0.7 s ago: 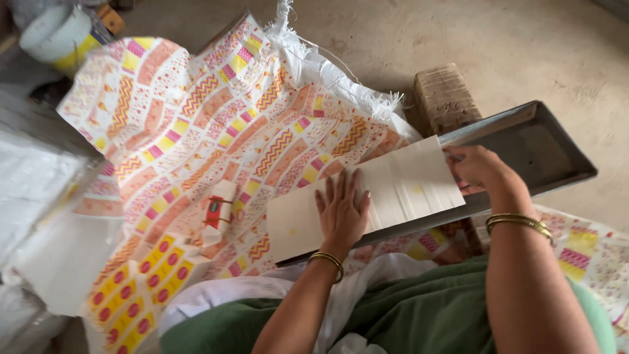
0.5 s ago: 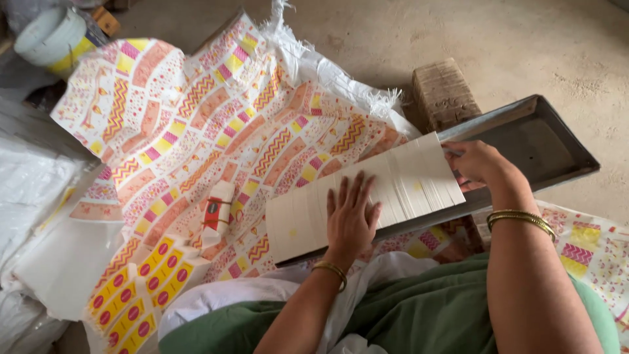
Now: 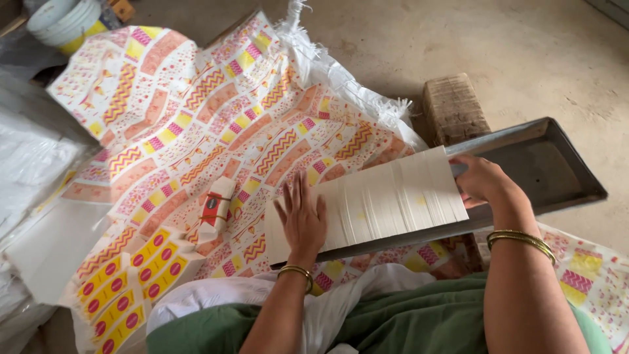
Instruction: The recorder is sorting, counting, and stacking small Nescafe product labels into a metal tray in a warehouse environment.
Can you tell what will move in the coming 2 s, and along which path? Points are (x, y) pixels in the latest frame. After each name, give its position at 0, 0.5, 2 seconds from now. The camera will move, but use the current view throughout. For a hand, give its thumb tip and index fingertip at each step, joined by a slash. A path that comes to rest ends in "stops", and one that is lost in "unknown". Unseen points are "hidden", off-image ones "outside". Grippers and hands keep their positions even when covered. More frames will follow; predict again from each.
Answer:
long stack of cream labels: (366, 206) (364, 205) (377, 191)
left hand: (322, 196)/(303, 172) (463, 232)/(460, 181) (305, 224)/(299, 201)
right hand: (461, 184)/(447, 160) (458, 178)/(453, 151) (471, 166)/(468, 140)

